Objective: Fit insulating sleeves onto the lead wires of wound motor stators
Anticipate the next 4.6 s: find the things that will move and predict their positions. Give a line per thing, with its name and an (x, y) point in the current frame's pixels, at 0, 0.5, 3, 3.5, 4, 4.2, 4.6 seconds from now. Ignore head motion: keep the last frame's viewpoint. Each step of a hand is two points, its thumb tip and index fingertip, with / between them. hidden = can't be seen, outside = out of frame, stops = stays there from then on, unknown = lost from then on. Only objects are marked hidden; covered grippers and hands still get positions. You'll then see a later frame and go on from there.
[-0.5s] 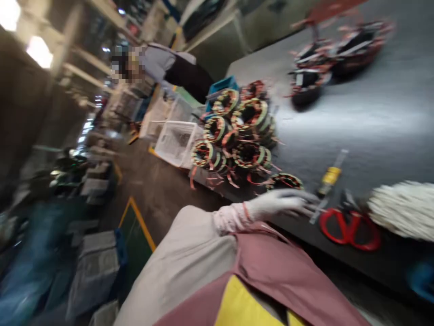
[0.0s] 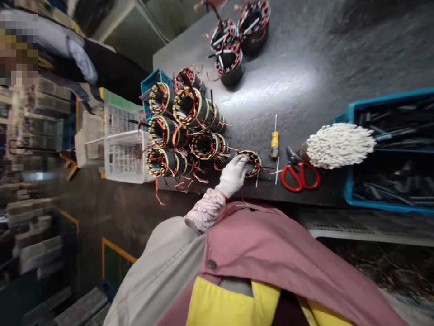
wound stator with black sleeved lead: (249, 164) (249, 168) (246, 173) (254, 176) stops
left hand: (247, 168)/(251, 157) (252, 161)/(257, 157) (248, 183)/(251, 172) (250, 187)/(255, 176) (252, 186)/(258, 173) stops

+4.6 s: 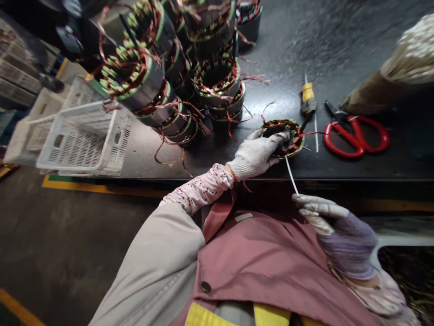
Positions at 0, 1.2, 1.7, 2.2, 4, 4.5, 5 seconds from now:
wound stator with black sleeved lead: (283, 139) (279, 137) (280, 136) (278, 139) (286, 142) (290, 142) (293, 141)
white cable tie: (292, 177) (290, 176) (277, 148) (282, 160) (327, 184) (322, 153) (365, 165)
left hand: (276, 158)/(284, 136) (273, 155)/(285, 138) (272, 156)/(276, 131) (279, 153)/(283, 152) (266, 154)/(276, 158) (287, 161)/(305, 157) (282, 157)/(287, 155)
right hand: (301, 210)/(305, 209) (299, 209)/(303, 209) (282, 171)/(285, 170) (284, 166)/(285, 168) unknown

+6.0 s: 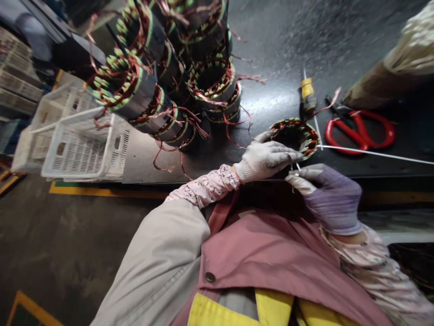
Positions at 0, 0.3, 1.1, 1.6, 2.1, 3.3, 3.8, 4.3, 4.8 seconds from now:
white cable tie: (375, 154) (375, 152) (374, 151) (374, 151) (375, 150) (374, 131) (360, 116) (348, 100) (346, 96)
white cable tie: (296, 167) (297, 167) (296, 167) (295, 167) (297, 166) (331, 187) (349, 176) (364, 156) (364, 150)
left hand: (291, 160)/(300, 158) (290, 160)/(300, 159) (289, 161)/(299, 158) (286, 161)/(297, 158) (288, 161)/(297, 158) (271, 164)/(282, 153) (272, 163)/(283, 157) (281, 159)/(288, 153) (282, 159)/(287, 146)

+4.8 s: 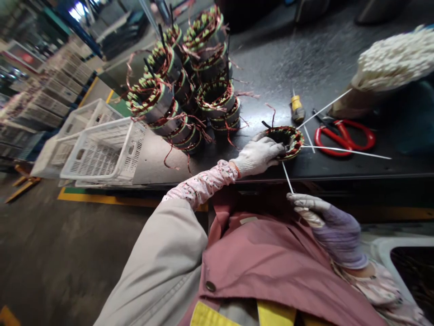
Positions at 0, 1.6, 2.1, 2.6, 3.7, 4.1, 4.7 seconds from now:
wound stator with black sleeved lead: (283, 143) (284, 143) (281, 143) (274, 149) (271, 150) stops
red-handled scissors: (342, 135) (342, 135) (337, 132) hidden (315, 185) (317, 191) (309, 184)
white cable tie: (325, 108) (333, 111) (330, 109) (310, 117) (311, 115) stops
white cable tie: (347, 151) (374, 165) (342, 157) (337, 156) (336, 159) (320, 137) (339, 151)
white cable tie: (288, 178) (295, 162) (289, 182) (294, 189) (311, 73) stops
left hand: (278, 162)/(282, 151) (278, 161)/(288, 157) (273, 167)/(278, 148) (271, 168)/(272, 157) (269, 167)/(268, 160) (266, 169)/(268, 161) (282, 167)/(279, 155)

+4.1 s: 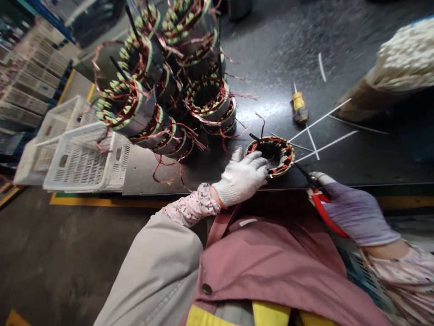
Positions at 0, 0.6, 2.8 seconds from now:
red-handled scissors: (320, 199) (312, 193) hidden
white cable tie: (327, 146) (348, 162) hidden
left hand: (266, 180)/(268, 169) (284, 177)/(279, 163) (278, 174)/(281, 155)
right hand: (314, 190)/(311, 175) (306, 187)/(310, 168) unknown

